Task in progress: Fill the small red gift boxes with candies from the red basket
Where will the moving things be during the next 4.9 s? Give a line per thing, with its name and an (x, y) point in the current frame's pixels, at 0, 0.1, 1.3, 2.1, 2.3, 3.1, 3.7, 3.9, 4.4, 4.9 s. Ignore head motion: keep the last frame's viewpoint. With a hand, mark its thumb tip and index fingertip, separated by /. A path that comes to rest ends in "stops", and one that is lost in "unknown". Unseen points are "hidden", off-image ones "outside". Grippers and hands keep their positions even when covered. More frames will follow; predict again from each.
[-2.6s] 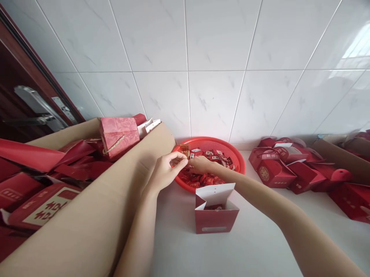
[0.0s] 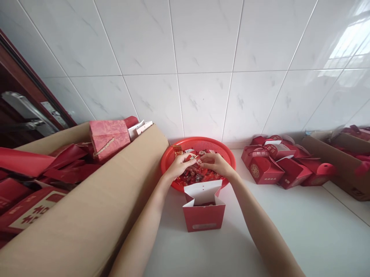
red gift box with window: (204, 210) (204, 210) (202, 208) (198, 205) (199, 200) (200, 192) (200, 192) (204, 194) (203, 192) (225, 197)
left hand: (200, 159)/(199, 160) (199, 159)/(200, 159) (193, 200)/(205, 185) (192, 180)/(199, 173) (188, 169)/(191, 155) (188, 165)/(188, 156) (187, 165)/(192, 167) (190, 176)/(197, 164) (196, 167)/(198, 167) (201, 171)/(203, 165)
right hand: (198, 165)/(198, 163) (199, 164)/(200, 163) (206, 197)/(199, 207) (212, 189)/(206, 166) (208, 174)/(202, 159) (210, 169)/(205, 157) (209, 166)/(203, 161) (208, 168)/(206, 167) (210, 168)/(205, 167) (234, 178)/(229, 177)

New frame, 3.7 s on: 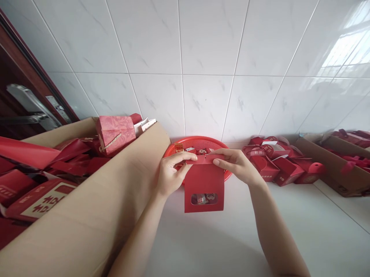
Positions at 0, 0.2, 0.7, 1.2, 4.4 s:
red gift box with window: (204, 185) (207, 186) (207, 185) (227, 190) hidden
left hand: (193, 160)/(196, 161) (196, 169)/(201, 159) (202, 161)/(202, 162) (205, 165)/(206, 161) outside
right hand: (214, 161)/(207, 157) (213, 162)/(209, 162) (215, 162)/(209, 162) (236, 171)/(231, 171) (38, 136)/(43, 113)

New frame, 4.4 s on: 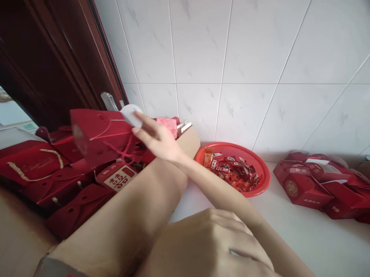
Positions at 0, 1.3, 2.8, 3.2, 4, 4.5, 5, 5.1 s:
red gift box with rounded handle flaps: (103, 135) (231, 214) (222, 222) stops
left hand: outside (235, 240)/(234, 206) (207, 202)/(218, 205) (219, 220)/(229, 202) (226, 216)/(233, 202) (227, 217)/(234, 201) (226, 206)/(232, 189) (226, 204)/(230, 188)
right hand: (130, 129)/(131, 113) (240, 190)/(229, 181) (242, 224)/(237, 213) (247, 189)/(242, 189) (244, 169)/(241, 172) (240, 175)/(242, 177) (234, 171)/(232, 168) (235, 169)/(232, 167)

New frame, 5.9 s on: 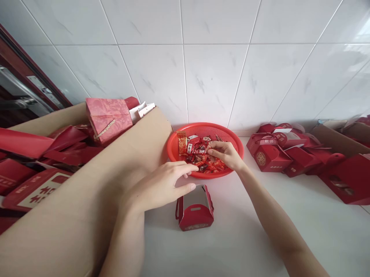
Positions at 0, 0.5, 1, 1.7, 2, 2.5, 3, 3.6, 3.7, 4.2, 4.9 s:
red gift box with rounded handle flaps: (195, 209) (195, 209) (197, 207) (194, 202) stops
handful of wrapped candies: (208, 150) (206, 158) (200, 160) (203, 154) (206, 156) (212, 153) (217, 150) (214, 150) (213, 149) (210, 146) (211, 146)
left hand: (195, 182)/(199, 172) (190, 198)/(191, 193) (185, 204)/(200, 191) (185, 199)/(203, 183) (191, 168)/(193, 162) (194, 163)/(193, 157) (202, 163)/(199, 156) (201, 156)/(207, 151) (202, 153)/(209, 146) (192, 149)/(199, 145) (194, 170)/(192, 164)
right hand: (207, 151)/(207, 152) (209, 160)/(204, 160) (205, 171)/(200, 171) (201, 158)/(202, 160) (205, 160)/(204, 158) (215, 158)/(210, 155) (220, 154)/(219, 150) (213, 155)/(215, 155) (212, 152)/(214, 153) (210, 147)/(216, 149) (216, 144)/(217, 137)

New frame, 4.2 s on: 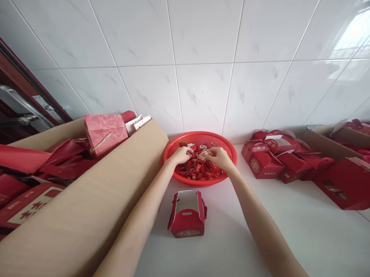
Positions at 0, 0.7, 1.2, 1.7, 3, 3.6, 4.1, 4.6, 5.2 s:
left hand: (188, 158)/(195, 154) (190, 179)/(187, 174) (190, 181)/(194, 176) (189, 183)/(197, 174) (199, 158)/(204, 151) (195, 164)/(201, 157) (198, 157)/(201, 155) (196, 152)/(201, 147) (196, 148)/(198, 140)
right hand: (204, 156)/(211, 158) (210, 152)/(211, 146) (209, 153)/(208, 151) (209, 153)/(207, 152) (200, 161)/(200, 159) (208, 178)/(200, 179) (204, 167)/(208, 170) (205, 151)/(211, 154) (203, 154)/(205, 155)

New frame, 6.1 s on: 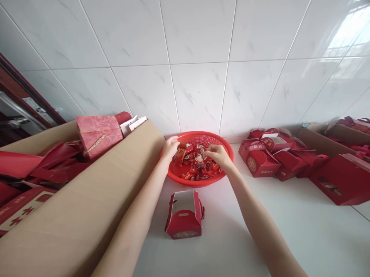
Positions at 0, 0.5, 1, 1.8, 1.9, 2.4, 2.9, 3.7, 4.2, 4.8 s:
handful of wrapped candies: (205, 153) (207, 151) (208, 152) (210, 150) (210, 150) (209, 151) (215, 148) (217, 147) (224, 146) (228, 146)
left hand: (182, 144)/(183, 139) (183, 150)/(186, 148) (180, 162)/(184, 154) (188, 144)/(189, 141) (189, 144)/(191, 141) (205, 145)/(206, 142) (190, 155)/(189, 149) (190, 151)/(189, 150) (189, 156)/(190, 153) (210, 163)/(215, 157)
right hand: (203, 153)/(210, 156) (205, 152)/(212, 150) (206, 154)/(204, 147) (206, 148)/(207, 146) (206, 148)/(207, 146) (207, 146)/(208, 146) (212, 141)/(213, 143) (215, 140)/(215, 141) (223, 139)/(224, 140) (229, 139)/(230, 139)

